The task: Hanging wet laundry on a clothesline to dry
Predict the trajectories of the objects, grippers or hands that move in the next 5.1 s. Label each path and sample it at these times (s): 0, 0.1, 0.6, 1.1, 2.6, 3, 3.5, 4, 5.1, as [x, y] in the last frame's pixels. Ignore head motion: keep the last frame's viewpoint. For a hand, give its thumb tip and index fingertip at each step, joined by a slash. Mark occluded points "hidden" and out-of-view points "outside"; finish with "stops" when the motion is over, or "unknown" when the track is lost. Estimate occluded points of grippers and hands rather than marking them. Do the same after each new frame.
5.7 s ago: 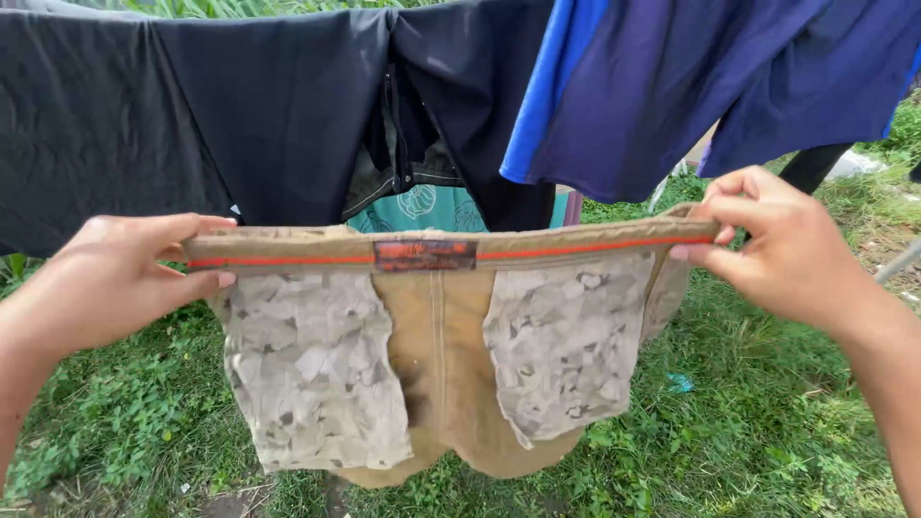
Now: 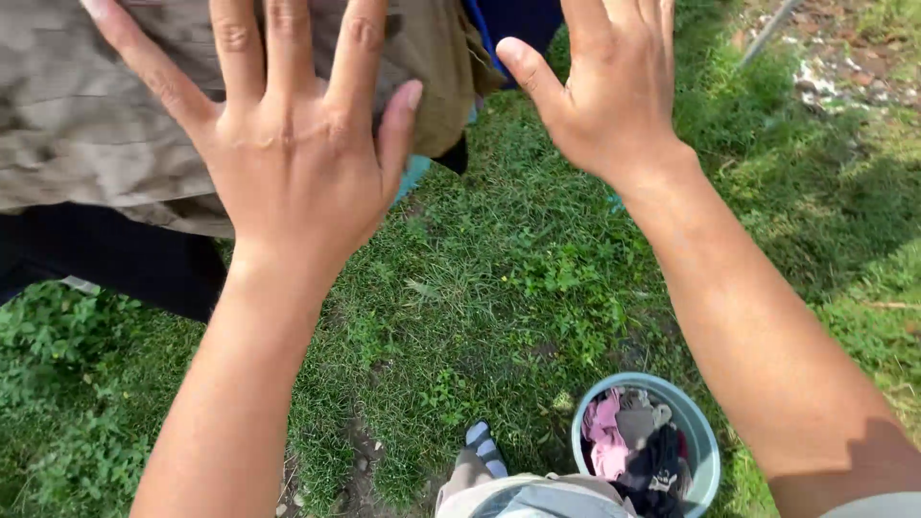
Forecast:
gray-brown trousers with dark lining: [636, 427] [636, 427] [636, 427] [636, 427] [636, 427] [618, 428] [618, 464] [638, 444] [692, 431]
left hand: [416, 71]/outside [539, 153]/[531, 56] [716, 399]/[741, 348] [626, 494]/[627, 463] [601, 459]/[603, 441] [605, 427]/[593, 426] [617, 454]/[600, 440] [634, 513]/[646, 514] [690, 384]/[657, 402]

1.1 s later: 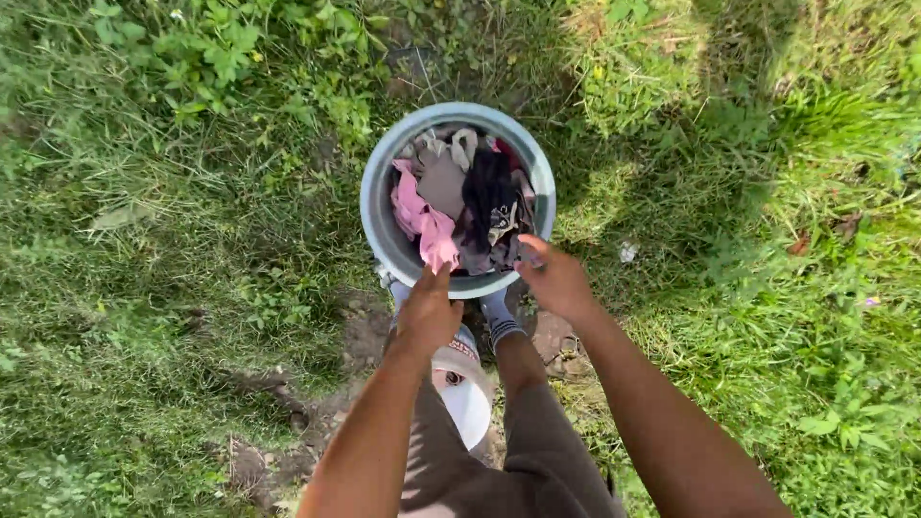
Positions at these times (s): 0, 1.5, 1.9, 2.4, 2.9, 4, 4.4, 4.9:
gray-brown trousers with dark lining: [443, 184] [443, 184] [433, 206] [439, 273] [453, 219] [438, 250] [441, 337] hidden
left hand: [459, 305]/[447, 263] [439, 254]/[433, 227] [421, 217]/[416, 218] [446, 241]/[431, 226] [481, 306]/[496, 290] [387, 189]/[401, 209] [386, 359]/[375, 316] unknown
right hand: [518, 260]/[520, 238] [463, 228]/[460, 192] [437, 257]/[444, 254] [429, 314]/[429, 314] [470, 219]/[481, 222] [439, 324]/[436, 318] [486, 481]/[475, 456] unknown

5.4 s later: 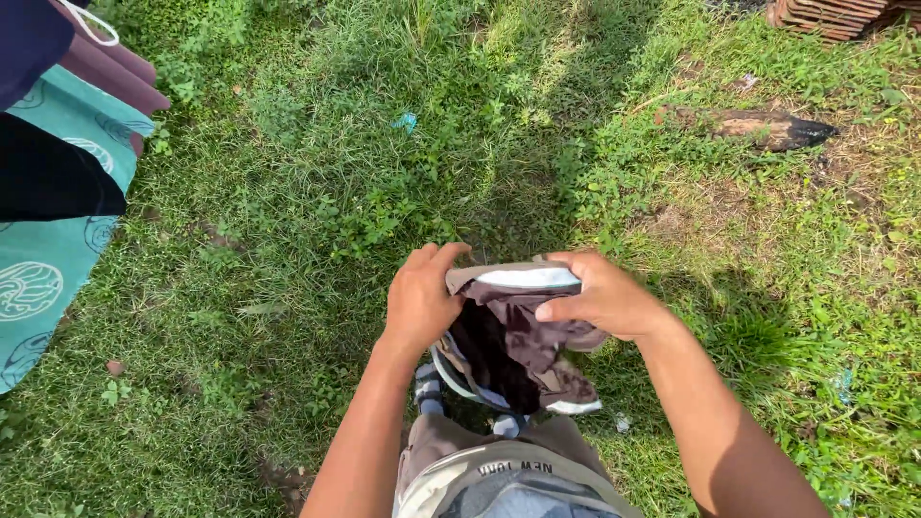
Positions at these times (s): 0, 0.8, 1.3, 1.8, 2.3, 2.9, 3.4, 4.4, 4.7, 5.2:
gray-brown trousers with dark lining: [515, 331] [513, 314] [512, 305] [530, 293] [553, 303] [535, 298] [550, 320] [533, 316] [528, 315] [522, 301]
left hand: [460, 296]/[472, 253] [512, 232]/[529, 241] [458, 239]/[439, 235] [531, 322]/[510, 280] [520, 295]/[514, 311] [545, 264]/[547, 291] [541, 266]/[540, 283] [528, 264]/[531, 256] [517, 259]/[516, 244] [496, 232]/[515, 241]
right hand: [533, 310]/[527, 280] [555, 278]/[558, 248] [573, 262]/[555, 252] [553, 248]/[531, 257] [588, 237]/[598, 217] [561, 299]/[591, 250] [553, 299]/[555, 309] [550, 266]/[550, 253] [574, 285]/[571, 281] [562, 278]/[563, 277]

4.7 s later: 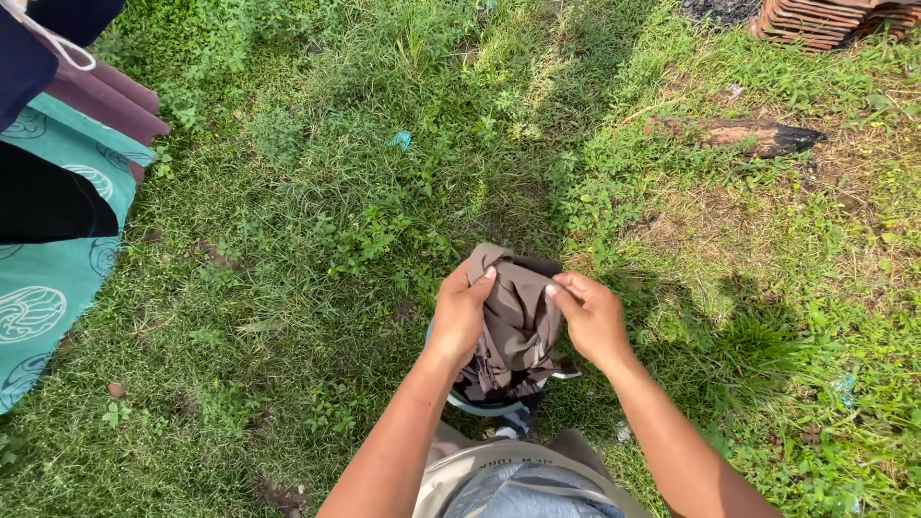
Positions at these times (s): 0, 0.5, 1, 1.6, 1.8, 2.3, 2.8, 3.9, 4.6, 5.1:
gray-brown trousers with dark lining: [511, 324] [501, 310] [502, 320] [508, 306] [526, 313] [522, 329] [497, 311] [506, 294] [516, 285] [530, 313]
left hand: [496, 269]/[497, 255] [474, 244]/[493, 252] [498, 252]/[513, 256] [492, 287]/[471, 265] [536, 312]/[524, 289] [517, 259]/[531, 276] [476, 246]/[478, 269] [491, 264]/[501, 247] [475, 284]/[477, 277] [545, 298]/[517, 293]
right hand: [555, 294]/[552, 289] [539, 286]/[540, 286] [514, 298]/[512, 301] [557, 261]/[542, 261] [557, 260]/[549, 264] [534, 313]/[528, 317] [535, 295]/[530, 293] [522, 279]/[542, 263] [569, 246]/[558, 250] [538, 244]/[532, 246]

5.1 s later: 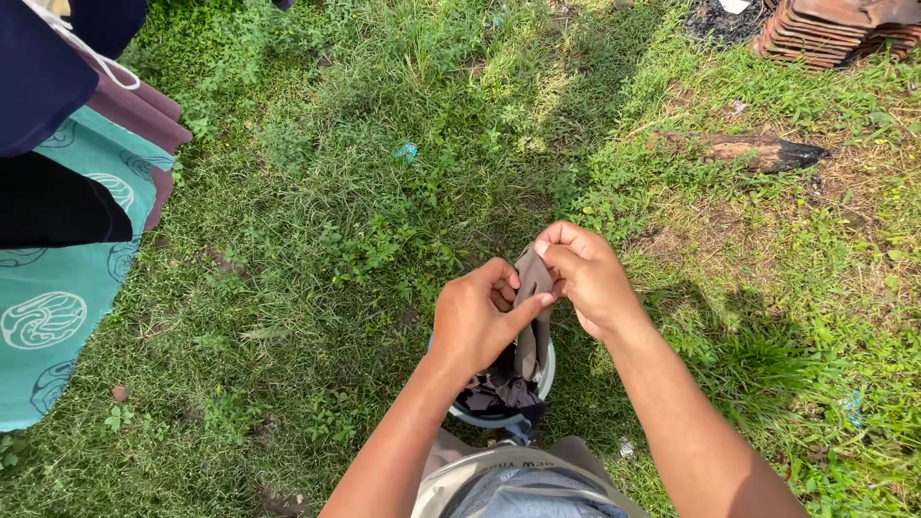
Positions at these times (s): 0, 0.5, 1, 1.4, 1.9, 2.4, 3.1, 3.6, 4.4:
gray-brown trousers with dark lining: [528, 317] [505, 290] [511, 288] [516, 281] [494, 245] [482, 284] [455, 306] [439, 279] [437, 275]
left hand: [543, 302]/[515, 297] [491, 247]/[501, 263] [527, 306]/[502, 294] [518, 297]/[492, 240] [492, 182]/[489, 190] [501, 343]/[436, 276] [401, 243]/[429, 250] [422, 196]/[442, 215] [423, 268]/[426, 253]
right hand: [536, 250]/[530, 250] [530, 261]/[527, 264] [493, 244]/[536, 281] [527, 235]/[516, 237] [503, 322]/[541, 273] [514, 226]/[507, 231] [585, 259]/[586, 259] [483, 285]/[483, 291] [503, 229]/[501, 230]

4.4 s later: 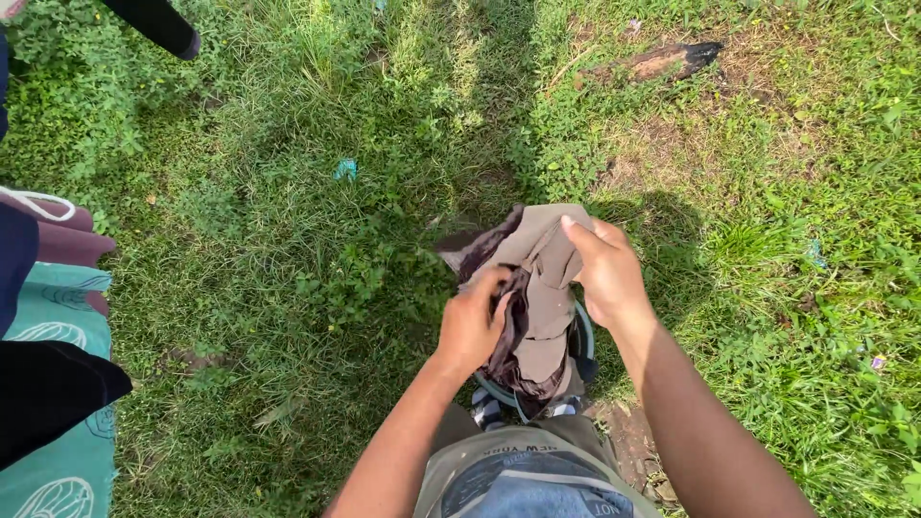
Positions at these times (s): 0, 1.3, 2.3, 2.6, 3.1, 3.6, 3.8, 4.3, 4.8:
gray-brown trousers with dark lining: [530, 295] [534, 251] [510, 245] [545, 267] [567, 276] [556, 290] [547, 294] [547, 278] [577, 282]
left hand: [516, 294]/[510, 277] [492, 247]/[490, 239] [450, 236]/[464, 222] [543, 265]/[520, 260] [532, 260]/[544, 265] [540, 224]/[558, 263] [520, 226]/[538, 256] [492, 236]/[495, 260] [550, 272]/[547, 289]
right hand: [582, 225]/[572, 225] [645, 189]/[634, 176] [594, 223]/[584, 238] [556, 204]/[540, 205] [592, 193]/[583, 201] [565, 287]/[568, 285] [551, 281]/[553, 260] [613, 228]/[587, 219] [594, 211]/[578, 218]

